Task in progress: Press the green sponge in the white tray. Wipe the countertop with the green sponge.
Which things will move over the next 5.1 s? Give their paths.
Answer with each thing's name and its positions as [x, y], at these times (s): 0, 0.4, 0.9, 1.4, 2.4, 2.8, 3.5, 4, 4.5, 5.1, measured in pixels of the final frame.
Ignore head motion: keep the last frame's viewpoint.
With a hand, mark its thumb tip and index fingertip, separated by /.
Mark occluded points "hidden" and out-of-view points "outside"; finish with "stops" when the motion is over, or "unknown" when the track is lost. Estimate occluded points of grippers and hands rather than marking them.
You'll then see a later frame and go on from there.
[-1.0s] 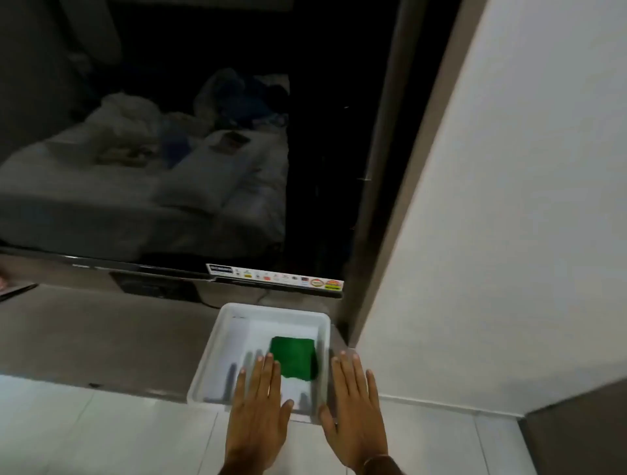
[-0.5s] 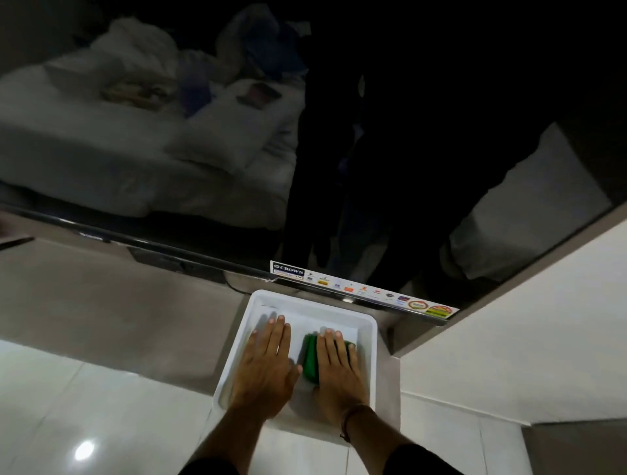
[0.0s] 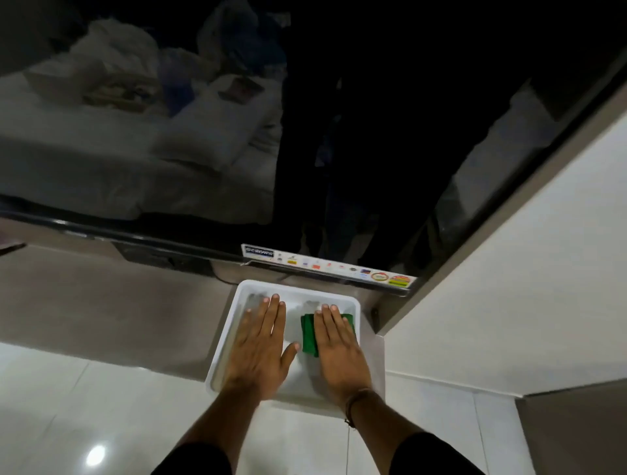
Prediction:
green sponge: [325, 335] [498, 401] outside outside outside outside outside outside outside outside
left hand: [298, 338]/[280, 301] [476, 419]/[446, 367] outside outside outside outside outside outside outside outside
right hand: [319, 345]/[325, 308] [497, 413]/[507, 365] outside outside outside outside outside outside outside outside

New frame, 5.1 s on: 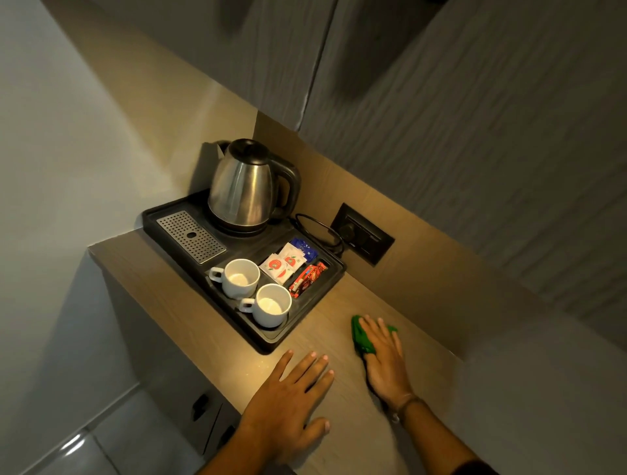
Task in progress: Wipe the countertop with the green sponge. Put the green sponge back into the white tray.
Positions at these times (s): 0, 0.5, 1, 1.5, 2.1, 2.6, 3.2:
green sponge: [371, 335] [389, 362] [395, 420] [391, 439] outside outside hidden
left hand: [332, 419]/[334, 369] [331, 419]/[332, 369] [327, 419]/[329, 371] [326, 421]/[327, 373] outside/[210, 453] unknown
right hand: [367, 357]/[358, 325] [382, 384]/[380, 345] [374, 452]/[381, 400] [370, 454]/[388, 407] outside outside unknown

